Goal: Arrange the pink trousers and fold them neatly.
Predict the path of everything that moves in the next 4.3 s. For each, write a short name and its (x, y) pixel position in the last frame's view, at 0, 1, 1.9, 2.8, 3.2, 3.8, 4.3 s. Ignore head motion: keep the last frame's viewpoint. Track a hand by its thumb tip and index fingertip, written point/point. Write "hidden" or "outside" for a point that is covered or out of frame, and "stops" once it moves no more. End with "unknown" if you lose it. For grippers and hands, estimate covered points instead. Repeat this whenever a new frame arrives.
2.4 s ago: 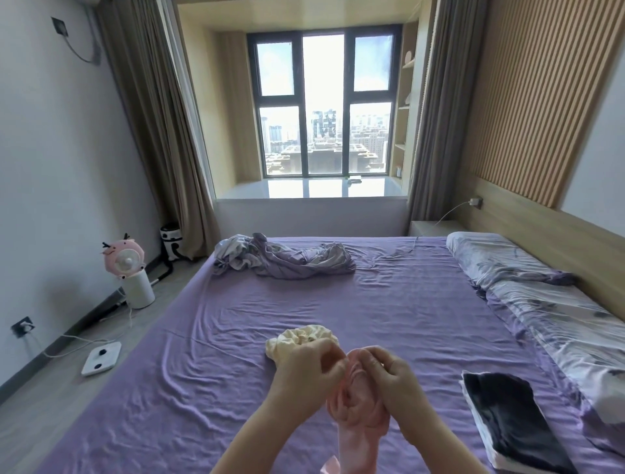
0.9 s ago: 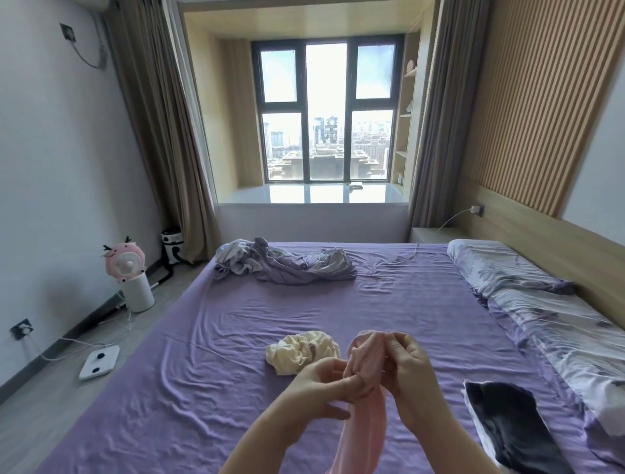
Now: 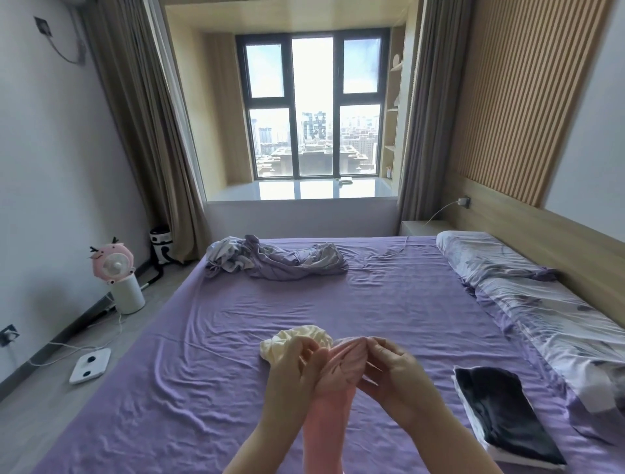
pink trousers: (330, 409) (342, 399) (338, 442) (341, 433) (334, 428) (340, 424) (341, 432)
left hand: (324, 350)/(321, 354) (324, 309)/(332, 325) (316, 374)/(332, 380) (315, 361)/(331, 363) (323, 366)/(313, 366) (307, 360)/(322, 357) (337, 369)/(329, 353)
right hand: (363, 343)/(360, 344) (336, 331)/(339, 335) (357, 385)/(361, 396) (354, 388)/(346, 380) (352, 363)/(352, 360) (368, 359)/(365, 359) (347, 367)/(345, 377)

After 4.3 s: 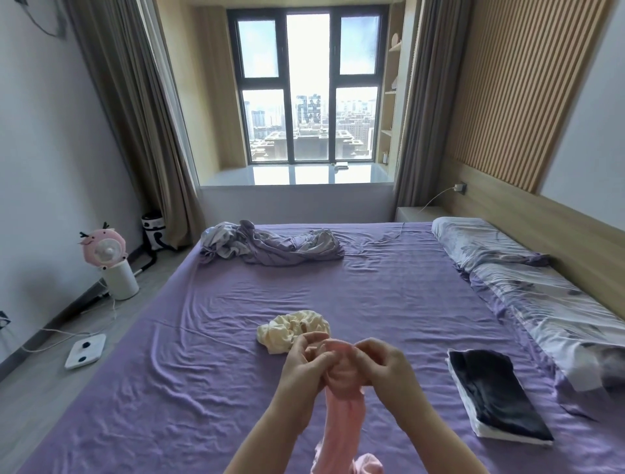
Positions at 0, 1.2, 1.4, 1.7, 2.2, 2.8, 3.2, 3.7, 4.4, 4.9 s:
pink trousers: (344, 415) (334, 424) (335, 424) (347, 440) (341, 442) (345, 444) (338, 444) (345, 441) (350, 421) (342, 437)
left hand: (339, 354)/(330, 338) (332, 351)/(341, 343) (327, 351)/(331, 347) (346, 374)/(337, 382) (320, 375)/(337, 375) (341, 383)/(333, 384) (316, 368)/(338, 374) (337, 371)/(330, 362) (308, 317)/(309, 318) (338, 353)/(335, 360)
right hand: (349, 352)/(347, 361) (344, 366)/(346, 367) (346, 361)/(348, 366) (348, 360)/(348, 364) (355, 373)/(350, 377) (348, 369)/(348, 370) (346, 394)/(349, 387) (356, 365)/(357, 366) (355, 402)/(352, 382) (338, 364)/(344, 370)

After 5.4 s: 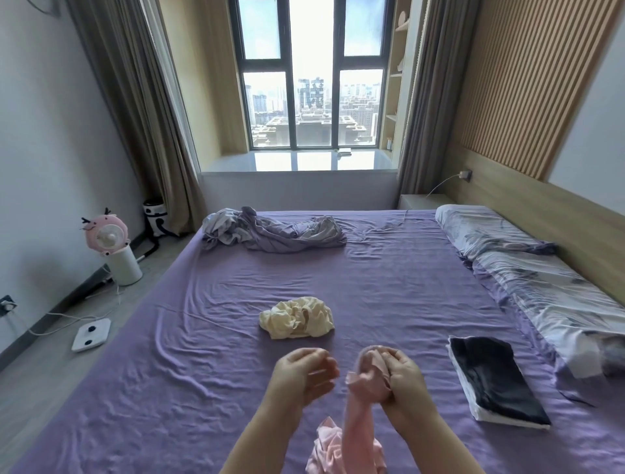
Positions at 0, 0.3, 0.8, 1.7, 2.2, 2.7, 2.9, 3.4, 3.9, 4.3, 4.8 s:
pink trousers: (356, 425) (363, 431) (354, 437) (356, 454) (358, 469) (355, 459) (354, 448) (354, 463) (351, 466) (350, 445) (355, 388)
left hand: (323, 353)/(329, 356) (353, 363)/(353, 368) (338, 364)/(342, 356) (337, 353)/(351, 343) (351, 473)/(355, 459) (346, 386)/(361, 381) (362, 364)/(375, 357) (340, 459)/(344, 446) (313, 445)/(308, 443) (329, 419)/(333, 416) (357, 344)/(356, 314)
right hand: (378, 354)/(370, 352) (378, 353)/(365, 353) (368, 386)/(360, 373) (344, 403)/(340, 391) (368, 384)/(358, 381) (368, 415)/(370, 379) (369, 413)/(363, 405) (385, 467)/(385, 452) (328, 465)/(324, 436) (365, 421)/(358, 420) (357, 351)/(355, 326)

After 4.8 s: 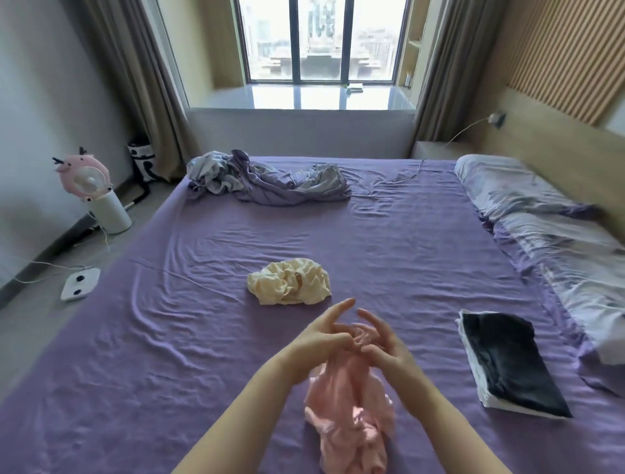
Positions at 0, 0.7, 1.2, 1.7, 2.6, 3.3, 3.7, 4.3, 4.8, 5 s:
pink trousers: (350, 401) (410, 377) (368, 357) (351, 339) (348, 353) (329, 344) (333, 334) (353, 75) hidden (344, 30)
left hand: (355, 344)/(357, 300) (390, 322)/(383, 303) (385, 267)/(381, 272) (258, 244)/(269, 243) (255, 225)/(261, 203) (211, 194)/(222, 207) (233, 237)/(218, 219) outside unknown
right hand: (355, 350)/(354, 316) (451, 245)/(440, 238) (414, 271)/(415, 241) (444, 222)/(436, 216) (438, 279)/(427, 255) (431, 244)/(426, 211) (453, 222)/(443, 224) outside unknown

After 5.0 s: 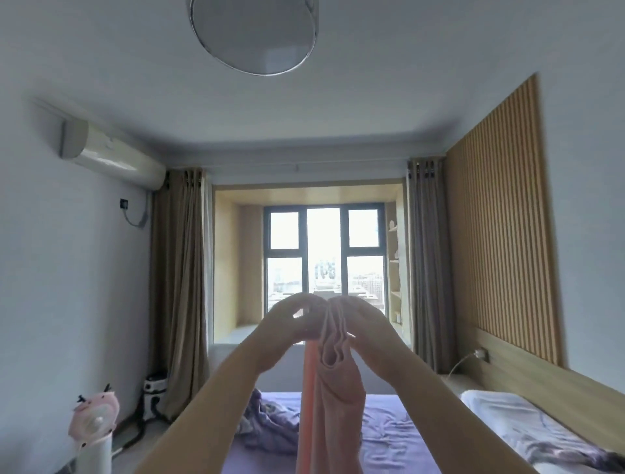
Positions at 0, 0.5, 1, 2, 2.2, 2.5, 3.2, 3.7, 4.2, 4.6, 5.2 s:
pink trousers: (332, 396) (326, 460) outside outside outside outside outside (398, 405) (449, 398) outside outside
left hand: (328, 310)/(330, 310) (324, 355)/(317, 349) (293, 451)/(289, 433) outside outside (318, 406)/(318, 406) (303, 361)/(294, 371) (378, 241)/(366, 253) (416, 215)/(414, 215) (308, 469)/(306, 470) outside
right hand: (332, 305)/(324, 312) (325, 360)/(331, 357) (344, 460)/(341, 446) outside outside outside outside (422, 378)/(424, 379) (464, 332)/(461, 334) outside outside

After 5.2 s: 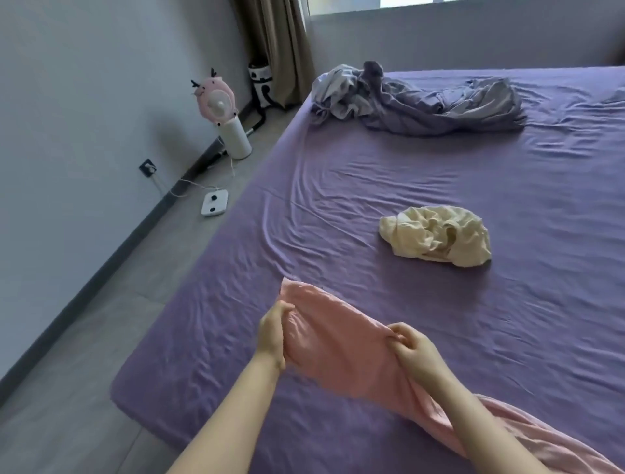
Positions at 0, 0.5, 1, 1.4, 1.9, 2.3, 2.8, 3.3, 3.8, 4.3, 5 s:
pink trousers: (386, 371) (349, 350) (375, 367) (405, 382) (413, 390) (415, 387) (415, 382) (420, 378) (434, 387) (455, 390) (461, 403)
left hand: (294, 307)/(302, 312) (268, 302)/(267, 316) (356, 341)/(361, 331) (364, 345)/(377, 333) (352, 332)/(362, 331) (352, 331)/(352, 335) (348, 319)/(355, 317) (359, 312)/(364, 312) (443, 363)/(451, 347) (426, 357)/(450, 362) (439, 378)/(433, 373)
right hand: (392, 344)/(379, 340) (346, 316)/(338, 312) (367, 328)/(370, 311) (411, 369)/(410, 359) (422, 390)/(424, 383) (413, 375)/(415, 372) (419, 379)/(441, 376) (433, 365)/(453, 370) (440, 364)/(433, 358) (481, 399)/(513, 403) (532, 445)/(526, 445)

